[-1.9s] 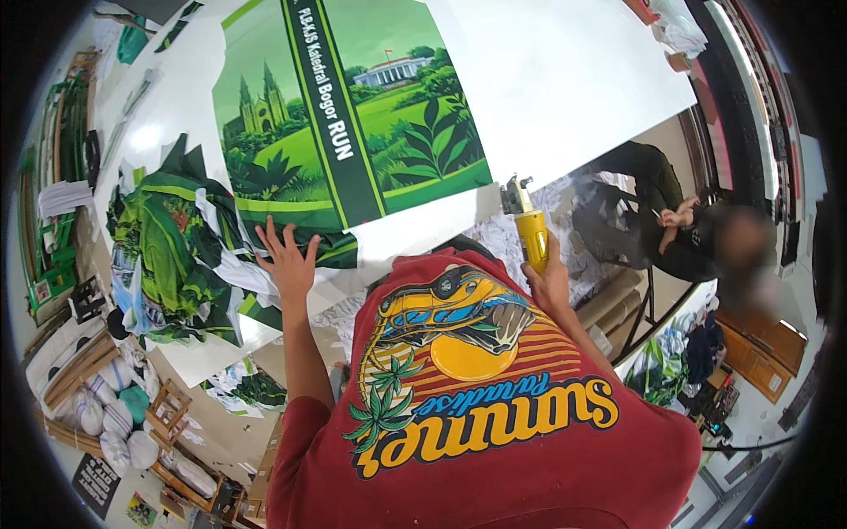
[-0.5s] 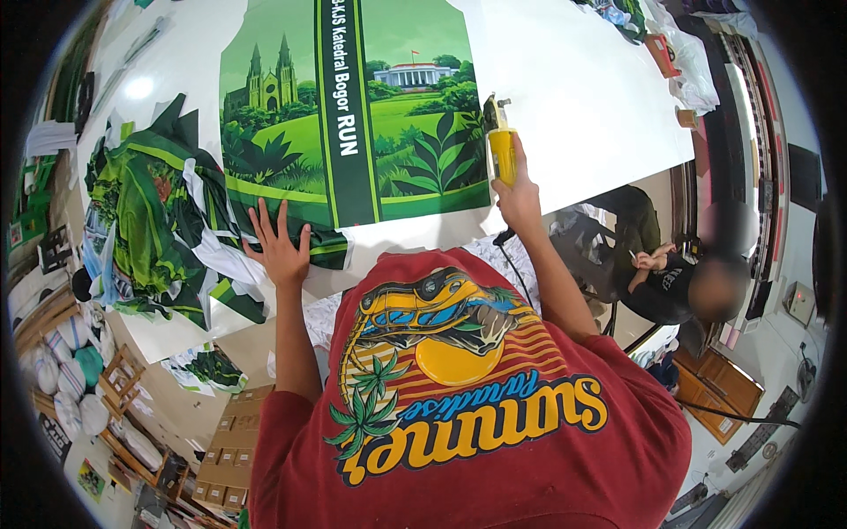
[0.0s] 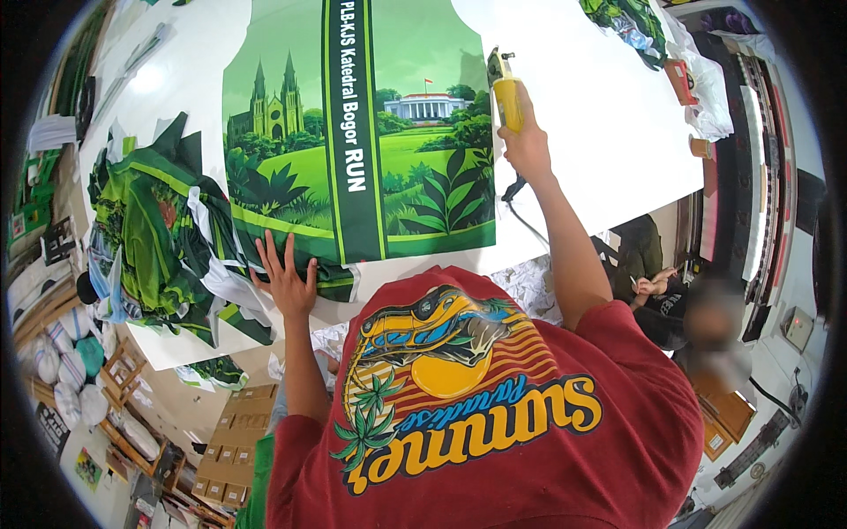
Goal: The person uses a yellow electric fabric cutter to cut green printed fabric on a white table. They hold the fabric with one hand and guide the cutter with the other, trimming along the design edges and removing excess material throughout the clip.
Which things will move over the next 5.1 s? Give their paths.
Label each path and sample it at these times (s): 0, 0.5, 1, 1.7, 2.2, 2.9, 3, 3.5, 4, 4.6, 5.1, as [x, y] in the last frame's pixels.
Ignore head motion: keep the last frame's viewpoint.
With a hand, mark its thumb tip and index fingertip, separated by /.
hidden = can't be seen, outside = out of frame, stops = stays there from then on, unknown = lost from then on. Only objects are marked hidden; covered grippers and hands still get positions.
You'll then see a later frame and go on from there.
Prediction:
yellow electric fabric cutter: [506, 93] [493, 8] outside [491, 240] [466, 208] [451, 185] [445, 179] [445, 136] [464, 95] [502, 108] [491, 263]
light green printed shirt panel: [357, 132] [356, 115] [342, 113] [333, 160] [328, 160] [327, 160] [325, 161] [327, 155] [329, 153] [329, 149] [319, 177]
left hand: [312, 258]/[290, 233] [419, 199]/[406, 160] [387, 252]/[380, 188] [368, 279]/[371, 232] [375, 283]/[378, 230] [376, 284]/[379, 232] [376, 284]/[380, 232] [381, 283]/[384, 232] [384, 284]/[386, 230] [361, 288]/[365, 239] [359, 270]/[351, 232]
right hand: [504, 133]/[523, 85] [491, 40]/[507, 1] [487, 7]/outside [491, 282]/[506, 234] [475, 251]/[482, 198] [451, 232]/[470, 175] [443, 225]/[466, 169] [430, 171]/[465, 126] [440, 121]/[488, 89] [479, 122]/[522, 108] [483, 302]/[508, 258]

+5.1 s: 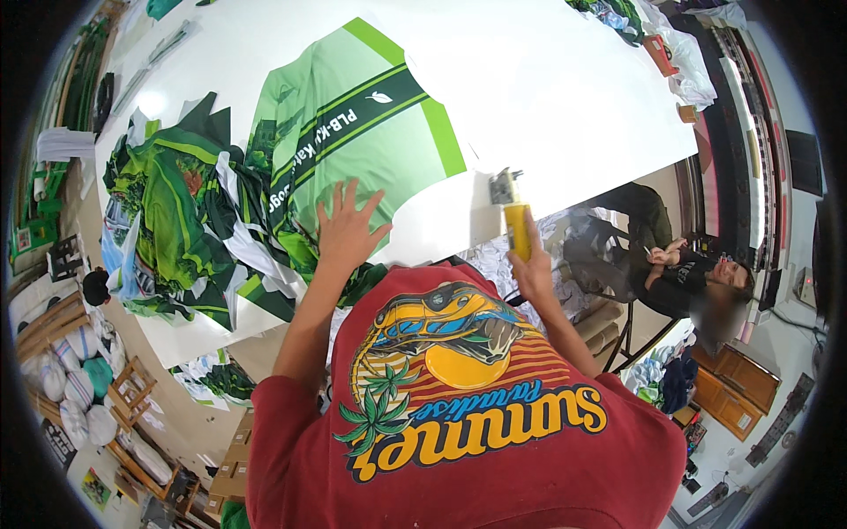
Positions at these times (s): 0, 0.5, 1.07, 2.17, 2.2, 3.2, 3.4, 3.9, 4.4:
yellow electric fabric cutter: [515, 218] [490, 214] [481, 190] [483, 170] [484, 170] [450, 129] [441, 115] [432, 83] [442, 125]
left hand: [387, 232]/[378, 196] [402, 239]/[397, 202] [403, 240]/[398, 203] [392, 252]/[382, 223] [393, 253]/[382, 224] [395, 249]/[385, 218] [400, 247]/[388, 217] [401, 245]/[395, 212] [373, 235]/[364, 216]
right hand: [511, 258]/[530, 212] [494, 252]/[505, 204] [484, 230]/[497, 179] [496, 207]/[495, 154] [497, 208]/[496, 155] [460, 167]/[465, 114] [447, 155]/[458, 103] [424, 121]/[448, 82] [444, 163]/[458, 108]

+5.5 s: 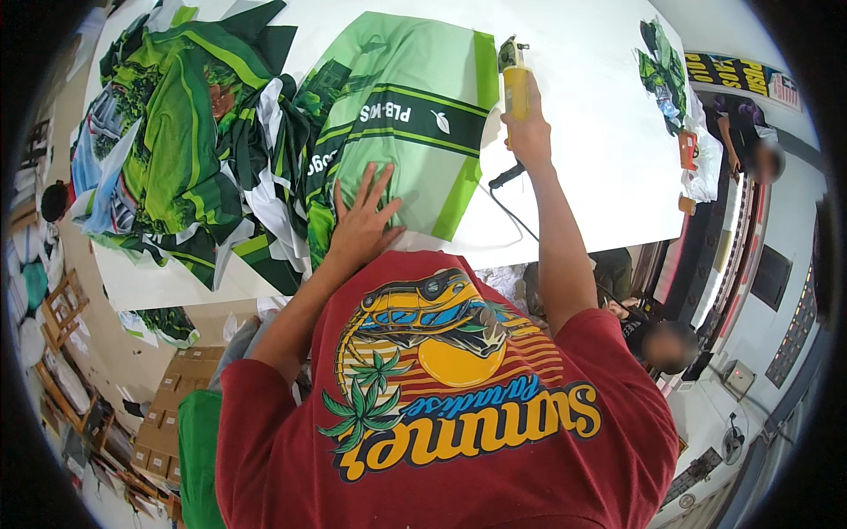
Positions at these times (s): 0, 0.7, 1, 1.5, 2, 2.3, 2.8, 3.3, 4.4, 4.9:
yellow electric fabric cutter: [515, 82] [520, 76] [534, 156] [562, 267] [579, 279] [580, 288] [599, 258] [594, 177] [613, 201] [576, 189]
light green printed shirt panel: [400, 130] [340, 124] [165, 118] [168, 144] stops
dark green sleeve panel: hidden hidden hidden [278, 229] [531, 237] [533, 248] [548, 244] [346, 32] [482, 78] [492, 72]
dark green sleeve panel on white fabric: hidden hidden hidden [305, 144] [489, 156] [534, 161] [587, 127] [618, 126] stops
left hand: [398, 230]/[396, 208] [242, 95]/[249, 85] [72, 184]/[58, 212] [330, 202]/[311, 193] [499, 253]/[478, 242] [528, 188]/[532, 162] [578, 143]/[590, 129] [393, 30]/[347, 16] [461, 147]/[454, 128] [468, 107]/[463, 108]
right hand: [509, 119]/[533, 74] [513, 98]/[535, 63] [527, 187]/[548, 147] [556, 289]/[575, 260] [570, 296]/[591, 273] [569, 305]/[591, 287] [587, 273]/[609, 259] [584, 201]/[607, 176] [601, 223]/[626, 200] [565, 220]/[589, 187]

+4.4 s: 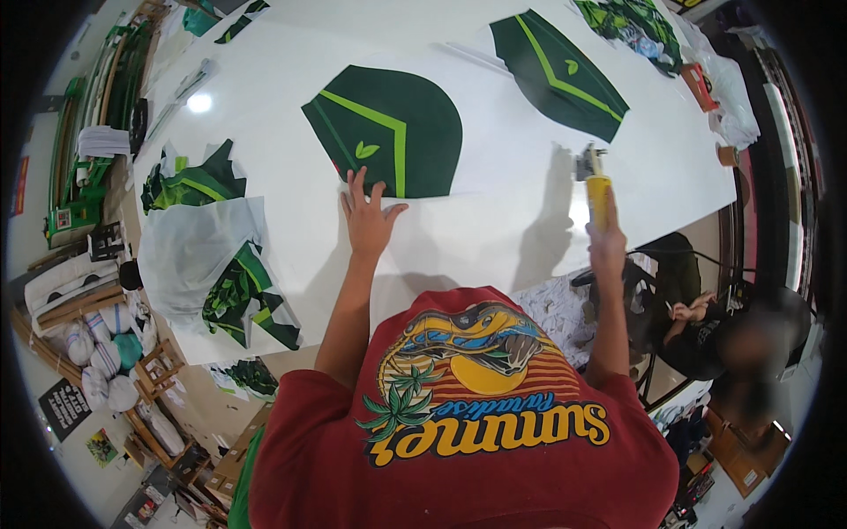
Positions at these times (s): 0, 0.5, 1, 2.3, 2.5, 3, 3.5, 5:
yellow electric fabric cutter: [597, 193] [531, 199] [546, 210] [496, 305] [494, 310] [493, 298] [492, 267] [481, 137]
dark green sleeve panel: [389, 132] [387, 124] [391, 146] [410, 199] stops
left hand: [398, 202]/[384, 189] [383, 166]/[382, 168] [379, 225]/[368, 218] [412, 273]/[392, 225] stops
right hand: [592, 225]/[612, 186] [533, 238]/[545, 191] [550, 248]/[560, 201] [489, 343]/[512, 303] [486, 346]/[509, 306] [483, 336]/[509, 296] [482, 304]/[510, 262] [511, 171]/[488, 122]

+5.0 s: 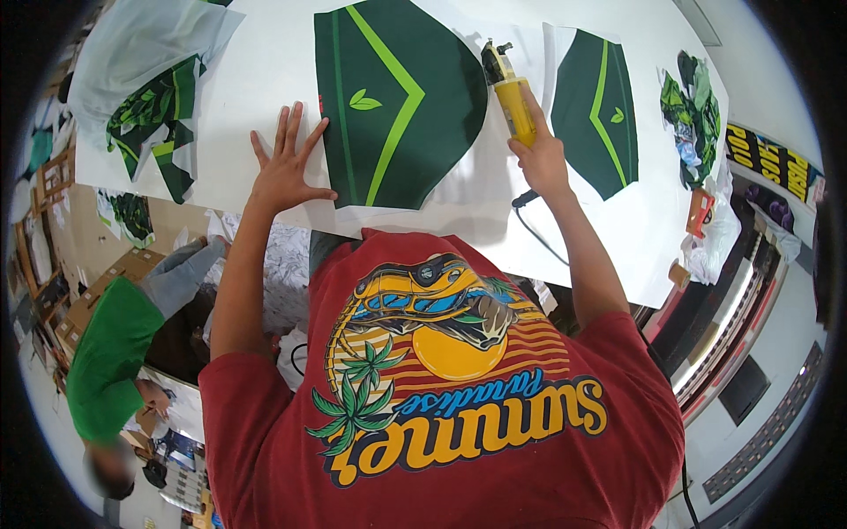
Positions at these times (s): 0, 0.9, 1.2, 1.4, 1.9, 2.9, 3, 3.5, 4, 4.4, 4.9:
yellow electric fabric cutter: [511, 97] [469, 27] [441, 4] outside [532, 140] [434, 164] [437, 156] [439, 122] [435, 78] [429, 161] [417, 160]
dark green sleeve panel: [394, 103] [394, 103] [394, 103] [372, 101] [333, 111] [340, 112] [341, 112] [339, 109] [325, 113] [306, 120] [307, 118]
left hand: [336, 198]/[327, 121] [336, 205]/[326, 125] [333, 209]/[325, 125] [289, 187]/[291, 111] [368, 154]/[357, 89] [370, 164]/[363, 98] [370, 164]/[362, 98] [368, 165]/[362, 99] [336, 166]/[348, 97] [329, 148]/[312, 70] [329, 147]/[314, 69]
right hand: [514, 145]/[528, 89] [493, 66]/[478, 13] [467, 41]/outside [461, 30]/outside [531, 187]/[554, 135] [421, 210]/[456, 159] [422, 205]/[458, 154] [434, 171]/[463, 114] [426, 125]/[457, 69] [424, 210]/[451, 154] [417, 204]/[434, 149]

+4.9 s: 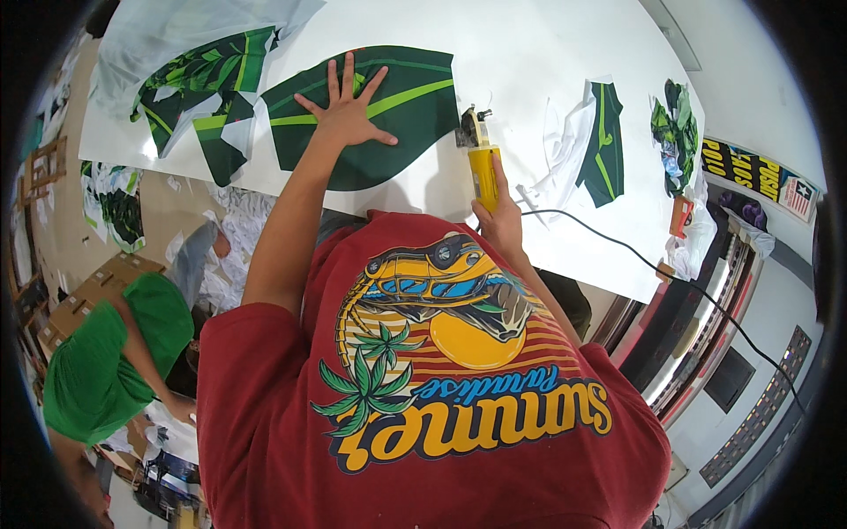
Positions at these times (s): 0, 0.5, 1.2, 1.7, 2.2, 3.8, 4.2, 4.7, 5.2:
yellow electric fabric cutter: [482, 164] [477, 137] [471, 98] [464, 93] [474, 94] [490, 171] [486, 172] [490, 157] [485, 152]
dark green sleeve panel: [363, 116] [365, 116] [365, 119] [364, 121] [359, 113] [404, 52] [403, 56] [405, 51] hidden
left hand: [391, 145]/[384, 70] [393, 146]/[386, 70] [394, 146]/[387, 71] [397, 147]/[389, 71] [389, 136]/[376, 67] [359, 80]/[365, 36] stops
right hand: [478, 203]/[498, 155] [474, 178]/[496, 130] [466, 141]/[490, 91] [447, 133]/[485, 90] [459, 133]/[496, 91] [477, 211]/[510, 169] [473, 210]/[507, 169] [474, 194]/[510, 154] [462, 185]/[507, 154]

